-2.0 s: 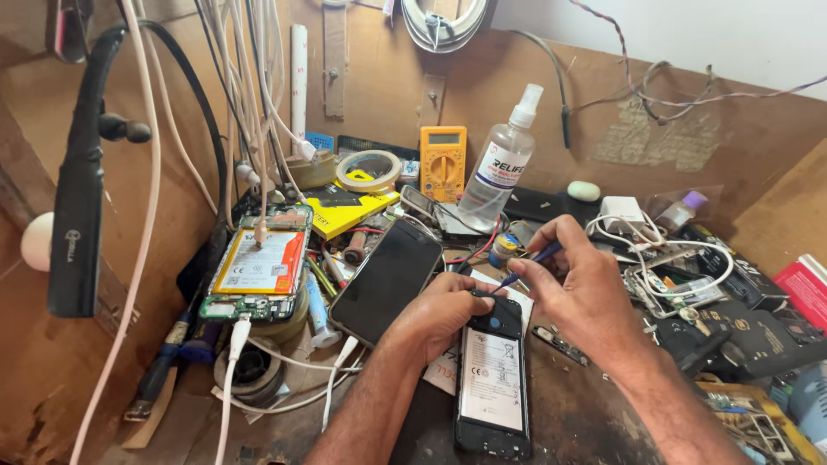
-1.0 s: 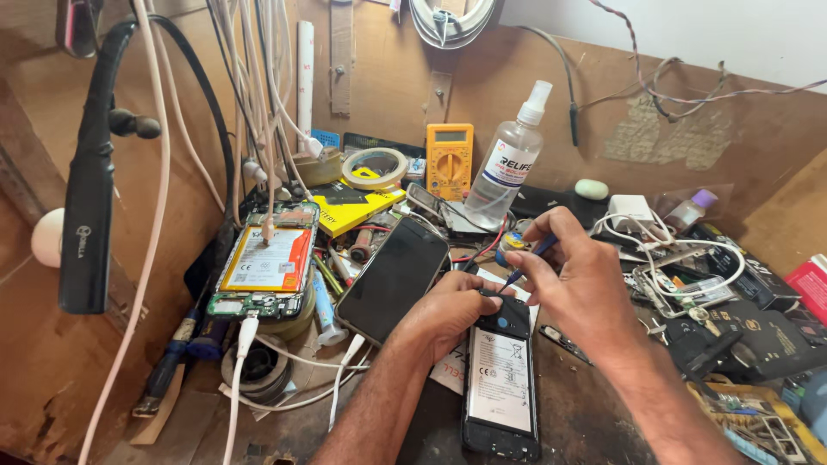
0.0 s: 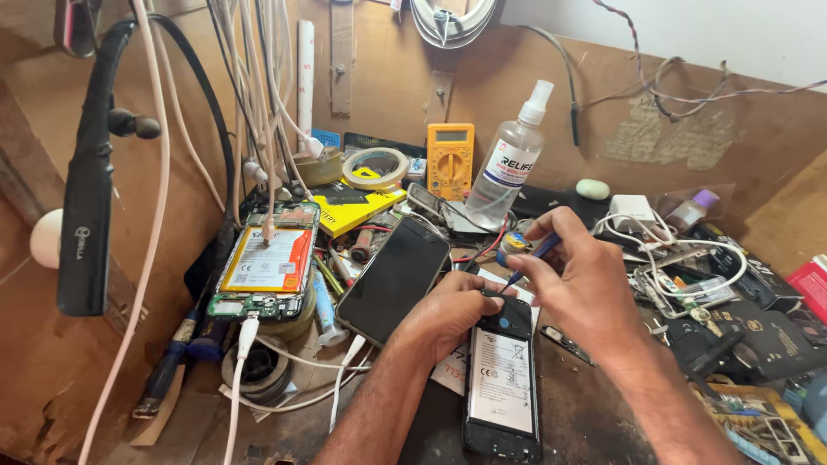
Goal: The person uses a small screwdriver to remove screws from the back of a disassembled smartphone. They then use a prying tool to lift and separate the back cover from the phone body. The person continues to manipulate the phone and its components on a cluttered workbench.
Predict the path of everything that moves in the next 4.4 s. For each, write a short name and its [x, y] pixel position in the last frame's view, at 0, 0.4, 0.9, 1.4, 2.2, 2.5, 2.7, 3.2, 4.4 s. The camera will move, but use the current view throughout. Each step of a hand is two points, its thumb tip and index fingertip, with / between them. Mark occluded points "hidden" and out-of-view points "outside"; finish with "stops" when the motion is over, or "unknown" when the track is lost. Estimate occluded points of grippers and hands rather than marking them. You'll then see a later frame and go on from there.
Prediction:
black smartphone with exposed white battery: [501, 378] [501, 378] [500, 378] [500, 373] [510, 313] [518, 306] [523, 304] [527, 315] [521, 318]
small blue screwdriver: [531, 261] [533, 261] [530, 260] [596, 261] [591, 372] [593, 356] [589, 352] [577, 351] [583, 307]
left hand: [500, 305]/[514, 295] [499, 305]/[511, 294] [498, 305]/[505, 291] [502, 301]/[515, 286] [448, 225]/[491, 232] [450, 219]/[495, 223] [452, 224]/[490, 227] [469, 225]/[499, 231] [477, 231]/[503, 238]
right hand: [512, 261]/[533, 241] [514, 259]/[537, 242] [515, 261]/[527, 233] [595, 239]/[610, 224] [559, 335]/[553, 336] [571, 329]/[556, 336] [571, 330]/[555, 339] [554, 336]/[540, 353] [525, 288]/[524, 302]

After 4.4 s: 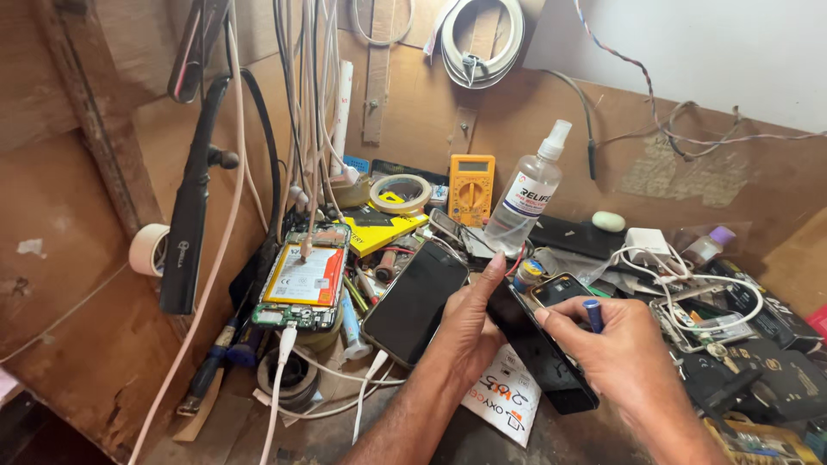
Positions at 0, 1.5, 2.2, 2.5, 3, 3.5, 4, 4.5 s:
small blue screwdriver: [598, 336] [603, 335] [606, 335] [607, 339] [618, 348] [624, 358] stops
left hand: [496, 258]/[520, 266] [500, 260]/[520, 270] [502, 259]/[523, 266] [502, 260]/[524, 267] [508, 265]/[515, 266] [509, 269]/[503, 278] stops

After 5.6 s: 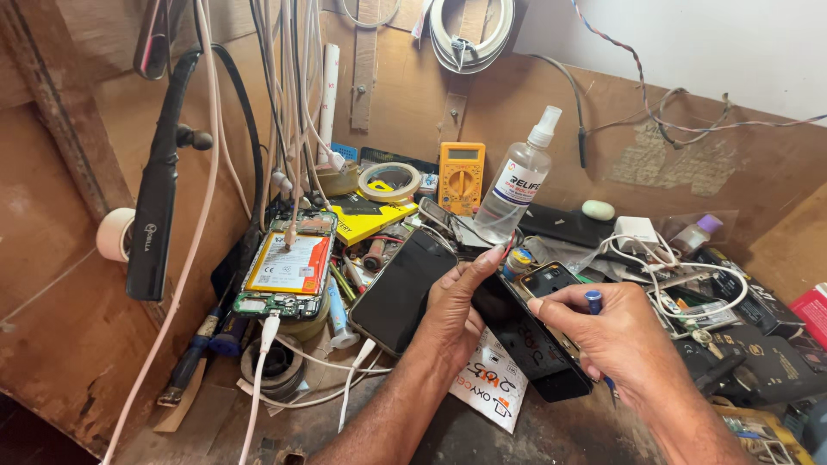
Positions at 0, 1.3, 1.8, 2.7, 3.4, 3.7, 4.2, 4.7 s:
black smartphone with exposed white battery: [525, 333] [512, 329] [494, 337] [498, 348] [502, 351] [502, 353] [495, 327] [513, 326]
small blue screwdriver: [601, 336] [563, 411] [498, 427] [519, 386] [571, 352] [576, 377] [562, 392] [597, 393]
left hand: [491, 256]/[492, 260] [467, 238]/[493, 252] [453, 246]/[511, 245] [463, 251]/[520, 257] [463, 256]/[513, 270] [462, 256]/[511, 267] [461, 243]/[493, 257] [486, 249]/[489, 258]
right hand: [534, 299]/[534, 315] [527, 378]/[537, 352] [472, 398]/[500, 350] [471, 380]/[514, 291] [530, 341]/[537, 315] [567, 324]/[554, 306] [504, 396]/[529, 366] [554, 363]/[564, 358]

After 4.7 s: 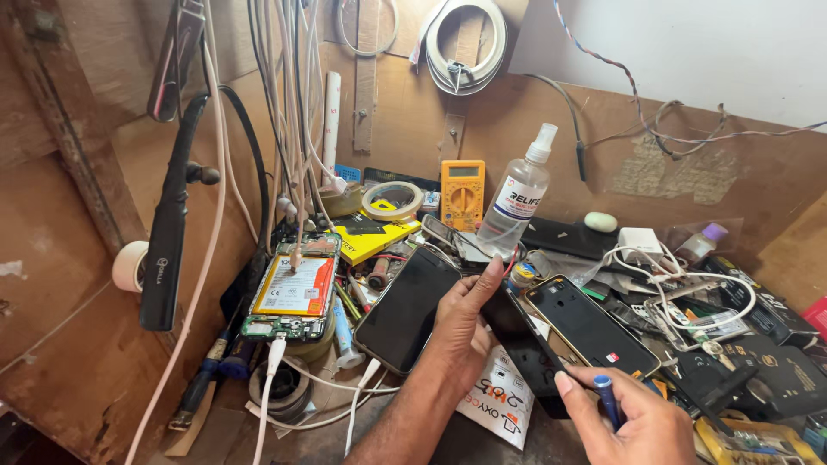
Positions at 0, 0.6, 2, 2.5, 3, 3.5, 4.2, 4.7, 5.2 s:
black smartphone with exposed white battery: [522, 342] [512, 352] [508, 356] [506, 358] [509, 354] [509, 352] [510, 353] [515, 357] [528, 363]
small blue screwdriver: [610, 409] [574, 445] [537, 360] [536, 365] [545, 367] [596, 368] [592, 351] [574, 363] [590, 367]
left hand: [492, 265]/[495, 274] [489, 272]/[492, 270] [474, 285]/[512, 265] [472, 286]/[505, 265] [474, 283]/[513, 263] [473, 276]/[511, 258] [480, 279]/[515, 256] [481, 278]/[519, 257] [499, 295]/[520, 294]
right hand: [565, 380]/[575, 374] [539, 404]/[552, 388] [524, 342]/[528, 289] [523, 347]/[524, 302] [528, 343]/[526, 305] [552, 338]/[560, 338] [572, 344]/[558, 342] [554, 358]/[541, 356] [564, 361]/[554, 361]

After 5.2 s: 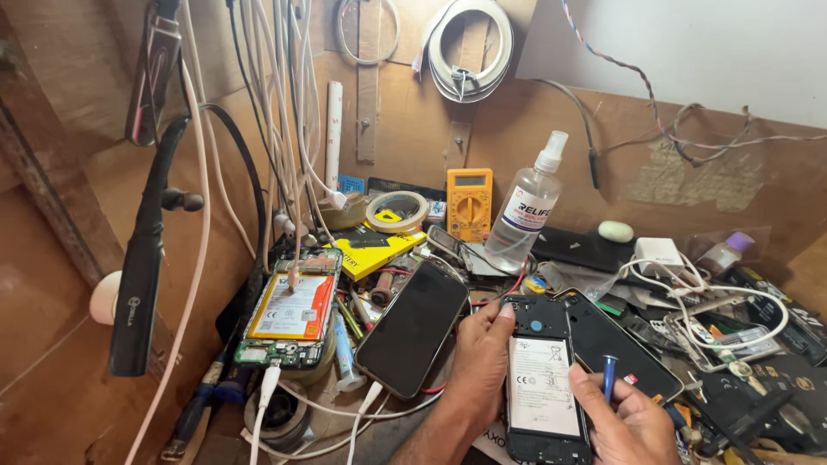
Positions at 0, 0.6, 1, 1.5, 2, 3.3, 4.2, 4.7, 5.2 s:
black smartphone with exposed white battery: [543, 381] [542, 381] [544, 378] [545, 378] [544, 379] [541, 378] [545, 366] [559, 362] [555, 359]
small blue screwdriver: [609, 385] [608, 386] [614, 390] [614, 387] [613, 386] [608, 389] [592, 392] [628, 373] [614, 338]
left hand: [511, 309]/[533, 309] [511, 309]/[535, 295] [515, 306]/[533, 280] [526, 336]/[534, 285] [528, 337]/[538, 296] [514, 313]/[525, 275] [514, 286]/[543, 298] [526, 299]/[532, 303] [525, 299]/[529, 311]
right hand: [580, 378]/[570, 378] [583, 378]/[569, 376] [584, 375]/[574, 380] [584, 373]/[572, 381] [583, 375]/[572, 383] [577, 375]/[567, 389] [576, 369]/[557, 387] [590, 359]/[581, 355] [566, 330]/[562, 344]

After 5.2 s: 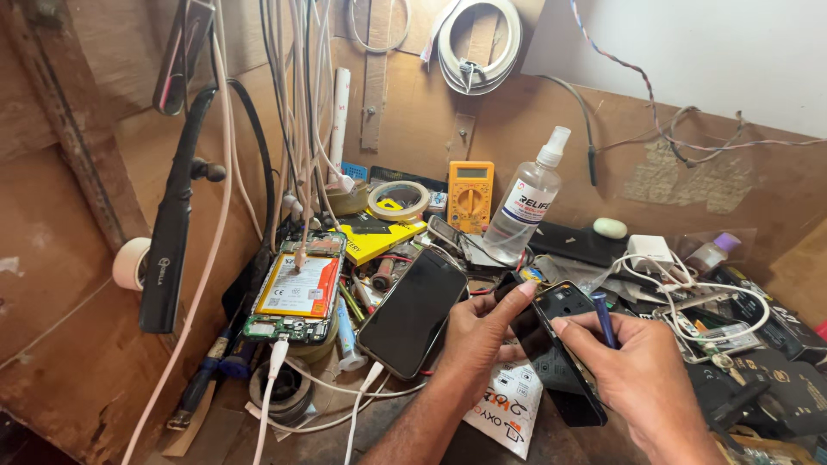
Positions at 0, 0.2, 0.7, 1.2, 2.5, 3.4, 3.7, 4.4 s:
black smartphone with exposed white battery: [549, 349] [550, 349] [547, 348] [545, 348] [542, 348] [526, 337] [519, 337] [491, 338]
small blue screwdriver: [607, 329] [608, 326] [605, 321] [601, 318] [598, 316] [655, 386] [630, 401] [581, 397]
left hand: [523, 289]/[526, 302] [524, 288]/[525, 305] [520, 286]/[522, 307] [517, 288]/[516, 307] [514, 285]/[515, 309] [486, 267]/[507, 280] [485, 265]/[506, 280] [462, 270]/[517, 287]
right hand: [561, 321]/[556, 334] [560, 320]/[560, 337] [556, 320]/[556, 336] [553, 321]/[553, 333] [550, 319]/[550, 335] [628, 380]/[618, 387] [603, 407]/[602, 406] [565, 400]/[584, 396]

